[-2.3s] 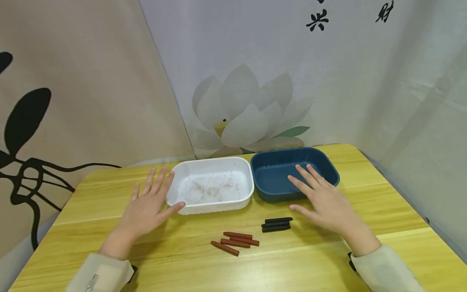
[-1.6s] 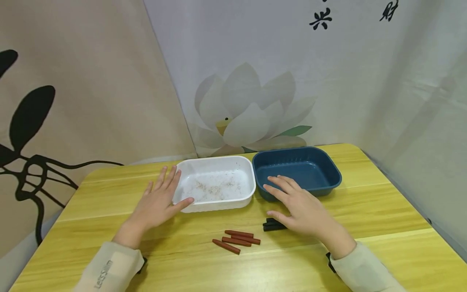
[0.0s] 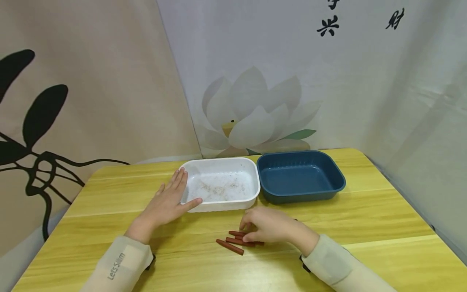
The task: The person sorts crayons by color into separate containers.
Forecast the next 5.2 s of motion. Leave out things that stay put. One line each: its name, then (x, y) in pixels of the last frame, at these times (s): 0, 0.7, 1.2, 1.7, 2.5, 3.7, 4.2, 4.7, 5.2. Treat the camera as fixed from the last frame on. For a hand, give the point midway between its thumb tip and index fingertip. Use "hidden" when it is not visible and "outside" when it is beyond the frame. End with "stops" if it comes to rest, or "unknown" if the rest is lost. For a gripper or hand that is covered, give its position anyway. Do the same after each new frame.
brown crayon: (239, 234) (239, 237) (239, 237) (240, 235) (236, 227) (223, 193) (222, 184) stops
right hand: (238, 236) (238, 239) (238, 238) (240, 235) (237, 227) (223, 196) (221, 185) stops

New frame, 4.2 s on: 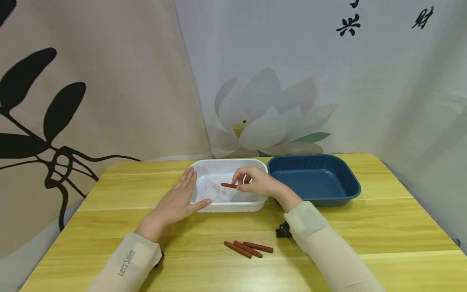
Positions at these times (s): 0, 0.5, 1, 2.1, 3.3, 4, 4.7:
right hand: (230, 187) (226, 184) (227, 185) (231, 181) (246, 213) (246, 237) (250, 246)

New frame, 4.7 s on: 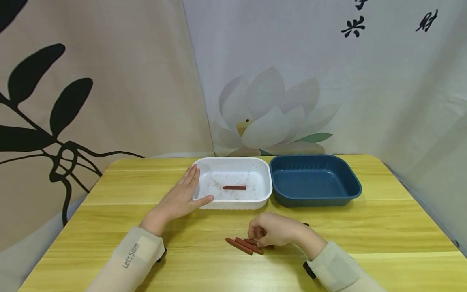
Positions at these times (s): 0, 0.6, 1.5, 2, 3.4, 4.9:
brown crayon: (257, 243) (254, 241) (250, 236) (245, 223) (239, 181) (235, 177)
right hand: (251, 243) (252, 242) (249, 237) (243, 223) (235, 183) (231, 182)

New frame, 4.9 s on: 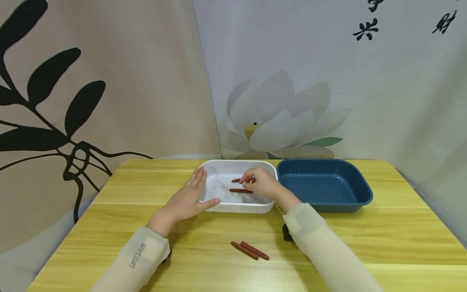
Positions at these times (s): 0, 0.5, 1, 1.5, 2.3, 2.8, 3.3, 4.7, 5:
brown crayon: (255, 251) (255, 251) (255, 251) (255, 251) (254, 250) (251, 250) (248, 249) (247, 205) (245, 196)
right hand: (237, 185) (243, 192) (246, 208) (242, 234) (246, 248) (245, 249) (243, 249) (242, 206) (240, 195)

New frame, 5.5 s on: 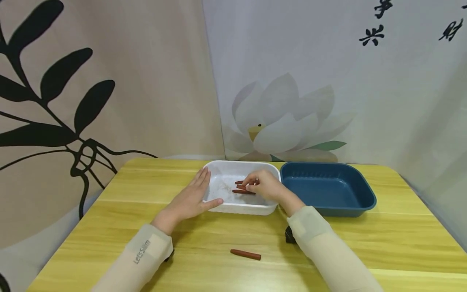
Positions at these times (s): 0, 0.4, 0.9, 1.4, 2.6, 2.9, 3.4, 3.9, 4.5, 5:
brown crayon: (246, 255) (246, 255) (246, 255) (246, 255) (246, 255) (246, 255) (246, 255) (244, 255) (243, 254) (240, 243)
right hand: (240, 187) (239, 185) (240, 186) (242, 190) (242, 227) (239, 238) (237, 252) (239, 257) (241, 254) (238, 246)

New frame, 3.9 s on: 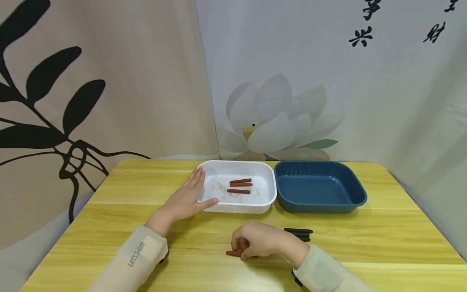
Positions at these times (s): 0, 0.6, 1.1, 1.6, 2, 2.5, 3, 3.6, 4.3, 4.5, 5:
brown crayon: (239, 254) (239, 252) (236, 242) (236, 222) (237, 206) (238, 190) (240, 186) (241, 190) (235, 201) stops
right hand: (234, 256) (236, 253) (233, 245) (234, 222) (233, 207) (234, 193) (236, 186) (235, 185) (253, 181) (264, 182) (303, 181)

